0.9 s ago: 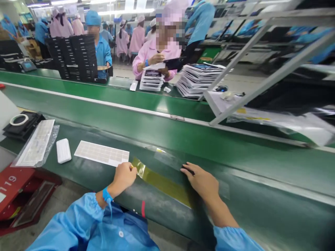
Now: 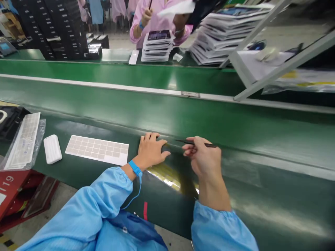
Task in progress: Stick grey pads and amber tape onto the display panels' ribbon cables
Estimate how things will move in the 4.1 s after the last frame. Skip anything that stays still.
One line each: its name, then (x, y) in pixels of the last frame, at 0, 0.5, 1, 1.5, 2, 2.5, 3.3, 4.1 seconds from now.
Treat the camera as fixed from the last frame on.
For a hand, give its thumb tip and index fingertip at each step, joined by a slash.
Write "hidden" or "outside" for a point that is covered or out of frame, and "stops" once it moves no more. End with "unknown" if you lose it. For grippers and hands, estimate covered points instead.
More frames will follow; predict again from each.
clear plastic film strip: (175, 148) (175, 148) (175, 148) (175, 148) (175, 148) (175, 148) (190, 151) hidden
black tweezers: (196, 143) (194, 144) (195, 144) (196, 144) (196, 144) (196, 145) (244, 144) outside
small amber tape piece: (170, 137) (170, 137) (170, 137) (170, 137) (170, 137) (170, 137) (213, 136) outside
left hand: (169, 153)/(166, 143) (172, 153)/(171, 144) (173, 154)/(172, 145) (173, 154)/(172, 145) (173, 153)/(172, 145) (173, 154)/(173, 145) (168, 145)/(170, 145) unknown
right hand: (198, 135)/(188, 140) (187, 139)/(189, 145) (187, 139)/(194, 146) (187, 138)/(194, 146) (188, 139)/(195, 147) (188, 141)/(193, 147) (263, 137)/(252, 144) outside

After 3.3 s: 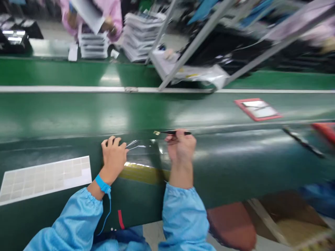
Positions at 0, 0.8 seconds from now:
clear plastic film strip: (146, 146) outside
black tweezers: (175, 132) (275, 246)
small amber tape piece: (157, 132) (265, 232)
left hand: (128, 148)/(129, 147) outside
right hand: (183, 125)/(179, 131) outside/(282, 241)

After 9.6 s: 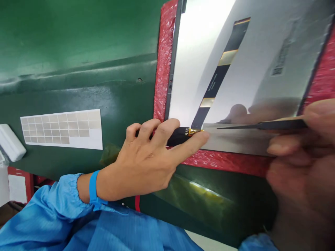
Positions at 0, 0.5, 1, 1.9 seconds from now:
black tweezers: hidden hidden (110, 144) (98, 138)
small amber tape piece: (194, 131) (185, 145) stops
left hand: (164, 151)/(203, 135) (153, 178)/(147, 161) (88, 150)/(86, 129) (93, 150)/(91, 131)

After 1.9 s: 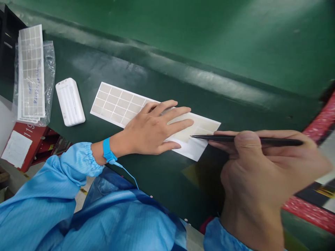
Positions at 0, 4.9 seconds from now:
small grey pad: (183, 135) outside
left hand: (176, 144)/(190, 124) outside

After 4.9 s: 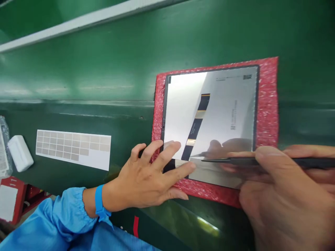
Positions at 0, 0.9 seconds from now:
display panel on red bubble wrap: (215, 129) (195, 124)
small grey pad: (182, 164) (182, 155)
left hand: (189, 196)/(190, 165) (177, 180)/(180, 157)

